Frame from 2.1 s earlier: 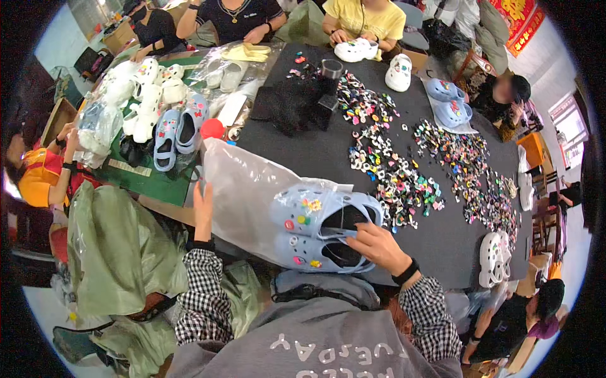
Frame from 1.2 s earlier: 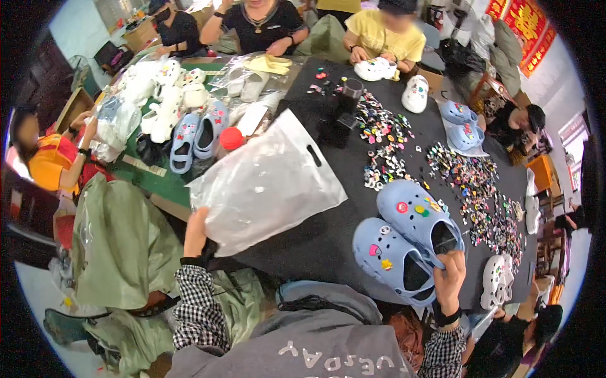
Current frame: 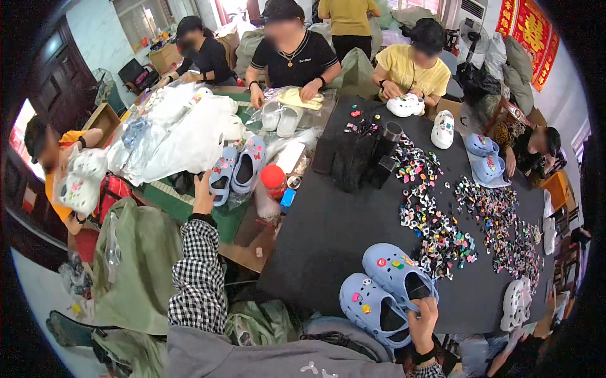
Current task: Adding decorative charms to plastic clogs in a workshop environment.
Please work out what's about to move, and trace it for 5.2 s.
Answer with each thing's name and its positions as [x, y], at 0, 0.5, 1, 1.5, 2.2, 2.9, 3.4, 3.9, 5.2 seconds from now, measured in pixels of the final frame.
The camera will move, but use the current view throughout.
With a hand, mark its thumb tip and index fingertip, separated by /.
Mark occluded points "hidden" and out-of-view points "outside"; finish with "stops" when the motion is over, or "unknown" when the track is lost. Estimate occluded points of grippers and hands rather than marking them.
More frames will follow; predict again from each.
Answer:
translucent plastic bag: [180, 142] [196, 208] stops
light blue clog with charms: [375, 309] [362, 308] [344, 274] [321, 269] [348, 266] [357, 265] [352, 263] stops
light blue clog with charms: [400, 275] [381, 272] [385, 255] [374, 262] [392, 284] [398, 284] [392, 280] [393, 277] [386, 277]
yellow shoe charm: [410, 261] [410, 261] [410, 261] [410, 261] [410, 261] [423, 285] [417, 287] [407, 278] [401, 277]
left hand: [215, 194]/[211, 170] [177, 196]/[168, 177] [257, 228]/[265, 223] [325, 281]/[314, 256] [352, 272]/[346, 247] [366, 290]/[373, 278] [387, 285]/[385, 280] [388, 272]/[388, 277] [392, 288]/[392, 287]
right hand: [412, 312]/[413, 306] [398, 307]/[399, 300] [376, 289]/[381, 281] [381, 278]/[398, 264] [396, 300]/[414, 282] [409, 288]/[412, 277] [405, 286]/[407, 278] [398, 283]/[404, 274] [397, 284]/[401, 272]

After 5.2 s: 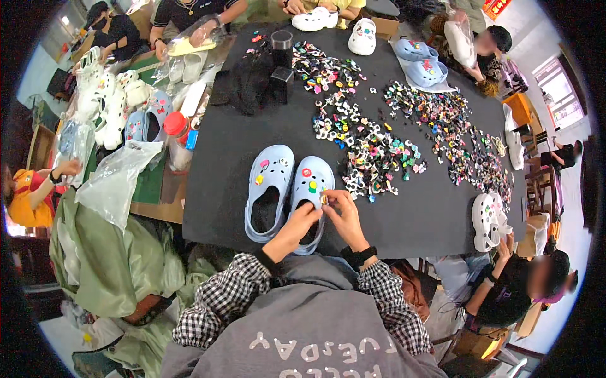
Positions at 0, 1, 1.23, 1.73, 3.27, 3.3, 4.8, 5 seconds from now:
left hand: [321, 213]/[323, 212] [279, 183]/[284, 189] [268, 186]/[276, 188] [278, 186]/[281, 193] [272, 191]/[274, 194] [276, 191]/[276, 195] [276, 191]/[277, 188] [278, 190]/[279, 190]
right hand: [325, 207]/[326, 193] [324, 207]/[327, 194] [349, 200]/[351, 190] [376, 191]/[380, 184] [401, 181]/[408, 178] [401, 181]/[409, 178] [395, 179]/[396, 177] [405, 182]/[408, 180]

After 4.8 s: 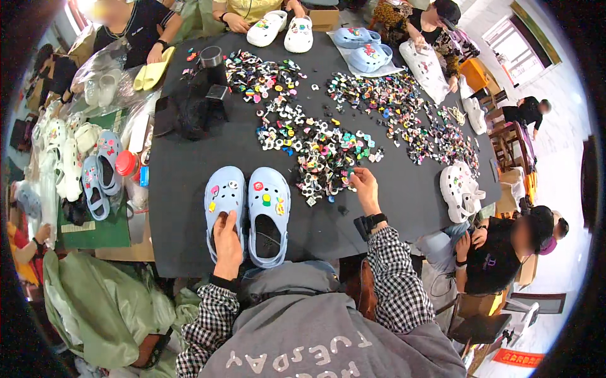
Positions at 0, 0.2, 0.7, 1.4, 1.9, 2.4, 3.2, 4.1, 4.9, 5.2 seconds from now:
green shoe charm: hidden hidden hidden [358, 158] [325, 155] [239, 200] [211, 207] [211, 208] [237, 205] [241, 205]
left hand: [232, 213]/[232, 210] [234, 212]/[235, 211] [230, 215]/[231, 211] [231, 215]/[230, 213] [234, 215]/[235, 220] [231, 210]/[234, 216] [204, 212]/[210, 207] [202, 212]/[208, 206] [233, 211]/[235, 221] [237, 212]/[239, 222]
right hand: [351, 173]/[352, 170] [363, 172]/[366, 169] [366, 161]/[366, 153] [359, 162]/[363, 157] [326, 165]/[325, 158] [245, 202]/[240, 195] [215, 204]/[213, 200] [212, 203]/[202, 186] [240, 201]/[240, 193] [245, 202]/[244, 194]

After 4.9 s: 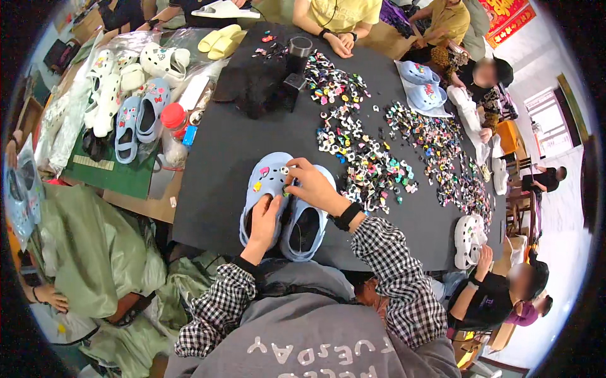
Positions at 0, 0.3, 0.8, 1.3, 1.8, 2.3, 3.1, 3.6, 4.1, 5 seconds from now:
green shoe charm: [286, 193] [288, 194] [278, 189] [275, 188] [288, 189] [282, 190] [269, 192] [288, 192] stops
left hand: [278, 198]/[277, 207] [281, 200]/[278, 209] [265, 192]/[268, 198] [259, 192]/[264, 197] [278, 197]/[277, 205] [270, 196]/[273, 202] [259, 195]/[264, 199] [283, 203]/[276, 209] [280, 202]/[275, 209] [273, 191]/[274, 188]
right hand: [289, 190]/[291, 183] [292, 192]/[294, 185] [280, 185]/[277, 154] [275, 186]/[275, 171] [288, 191]/[291, 185] [284, 193]/[286, 177] [269, 190]/[261, 164] [331, 178]/[329, 170] [320, 214]/[321, 200] [319, 224]/[323, 204]

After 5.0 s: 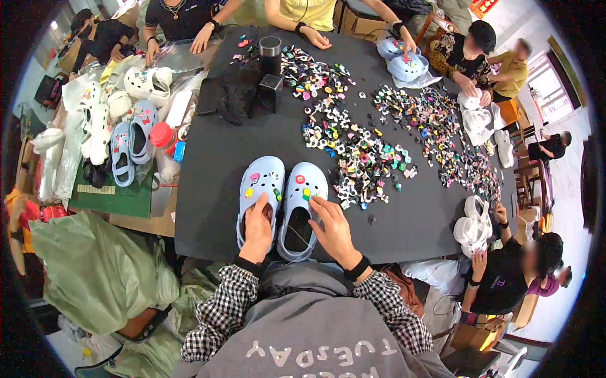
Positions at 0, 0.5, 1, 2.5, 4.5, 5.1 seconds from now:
light blue clog with charms: [260, 202] [259, 202] [257, 204] [238, 209] [248, 207] [260, 207]
green shoe charm: [277, 194] hidden hidden [258, 212] [264, 194] [264, 194]
left hand: [264, 194]/[266, 192] [255, 197]/[257, 195] [246, 207]/[248, 205] [262, 221]/[263, 213] [248, 207]/[254, 214] [259, 200]/[265, 195]
right hand: [313, 222]/[314, 202] [278, 202]/[265, 186] [269, 210]/[267, 204] [268, 209]/[269, 202] [312, 211]/[311, 195] [319, 228]/[321, 209]

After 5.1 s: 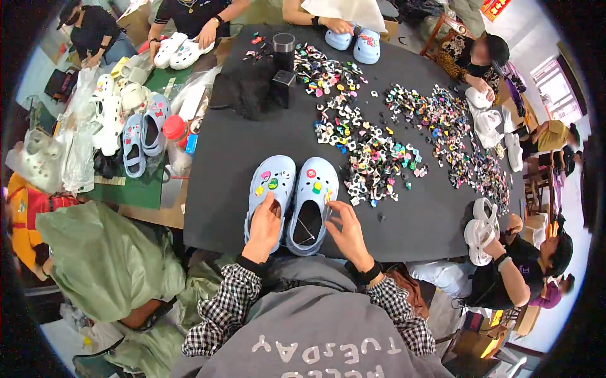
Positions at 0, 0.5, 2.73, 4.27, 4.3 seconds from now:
yellow shoe charm: [329, 197] [329, 197] [331, 217] [330, 193] [330, 193]
left hand: [270, 193]/[275, 189] [269, 192]/[277, 187] [297, 214]/[282, 199] stops
right hand: [328, 224]/[331, 204] [329, 222]/[330, 204] [331, 218]/[336, 216] [342, 202]/[339, 193] [338, 201]/[335, 191]

